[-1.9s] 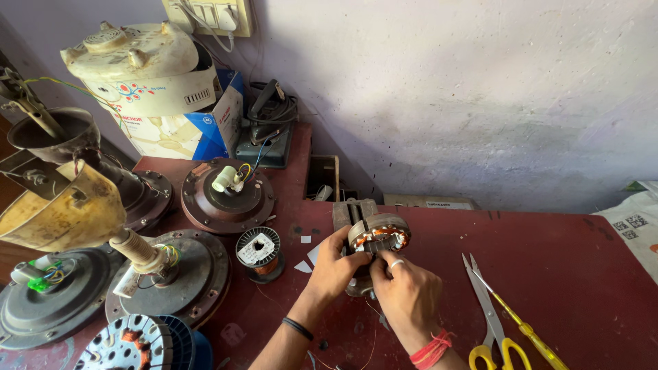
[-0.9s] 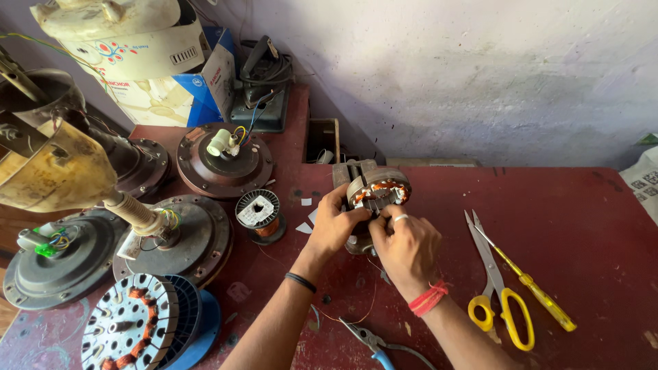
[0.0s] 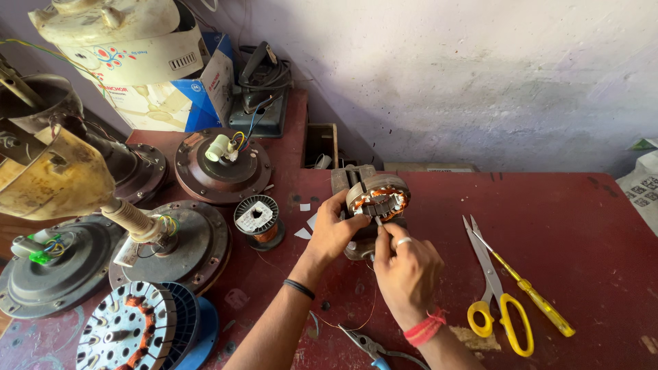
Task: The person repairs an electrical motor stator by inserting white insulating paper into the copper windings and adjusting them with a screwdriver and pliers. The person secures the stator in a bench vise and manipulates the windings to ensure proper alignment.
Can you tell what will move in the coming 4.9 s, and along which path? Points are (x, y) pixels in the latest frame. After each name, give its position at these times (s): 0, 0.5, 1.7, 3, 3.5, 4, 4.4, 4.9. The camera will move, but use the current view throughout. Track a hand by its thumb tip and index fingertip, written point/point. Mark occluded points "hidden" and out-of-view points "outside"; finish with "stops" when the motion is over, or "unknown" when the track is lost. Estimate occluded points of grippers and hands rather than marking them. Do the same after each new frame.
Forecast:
small white insulating paper strip: (378, 221) (412, 286) hidden hidden hidden hidden hidden hidden
thin loose copper wire: (373, 306) (373, 306) (373, 306) (366, 253) (363, 252) (365, 255) stops
left hand: (366, 219)/(367, 203) (361, 246)/(340, 234) (388, 225)/(391, 245) (372, 180)/(377, 187) (366, 163)/(373, 180) (360, 162)/(379, 182) (356, 165)/(378, 181) (354, 172)/(370, 187)
right hand: (383, 231)/(385, 230) (422, 286)/(429, 276) (383, 262)/(382, 249) (378, 210)/(382, 210) (389, 221)/(392, 212) (387, 229)/(391, 222) (392, 225)/(395, 221) (387, 233)/(390, 229)

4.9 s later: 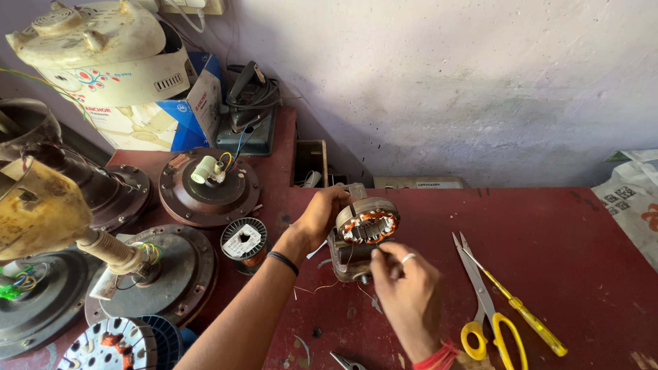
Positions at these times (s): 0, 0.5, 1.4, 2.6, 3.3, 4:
thin loose copper wire: (355, 284) (360, 246) (372, 262) (363, 287) stops
left hand: (345, 192)/(361, 207) (345, 191)/(365, 207) (330, 227)/(353, 227) (370, 245)/(370, 227) (339, 212)/(358, 208) (357, 219)/(370, 214)
right hand: (380, 255)/(383, 251) (360, 252)/(356, 252) (372, 268)/(369, 271) (383, 246)/(386, 239) (388, 239)/(386, 240) (387, 239)/(385, 240)

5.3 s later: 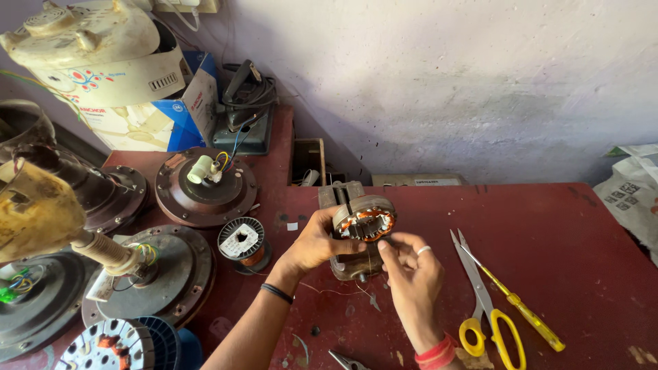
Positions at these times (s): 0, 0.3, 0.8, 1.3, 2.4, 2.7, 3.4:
thin loose copper wire: (362, 288) (361, 289) (365, 289) (368, 275) (374, 267) (384, 274) (385, 273)
left hand: (364, 250)/(367, 224) (369, 249)/(370, 232) (376, 249)/(374, 218) (378, 244)/(374, 215) (371, 244)/(371, 219) (372, 245)/(373, 222) (363, 250)/(365, 219)
right hand: (385, 247)/(392, 239) (387, 235)/(391, 231) (388, 236)/(390, 232) (386, 236)/(389, 232) (377, 274)/(377, 277) (393, 282)/(391, 286) (387, 282)/(387, 283)

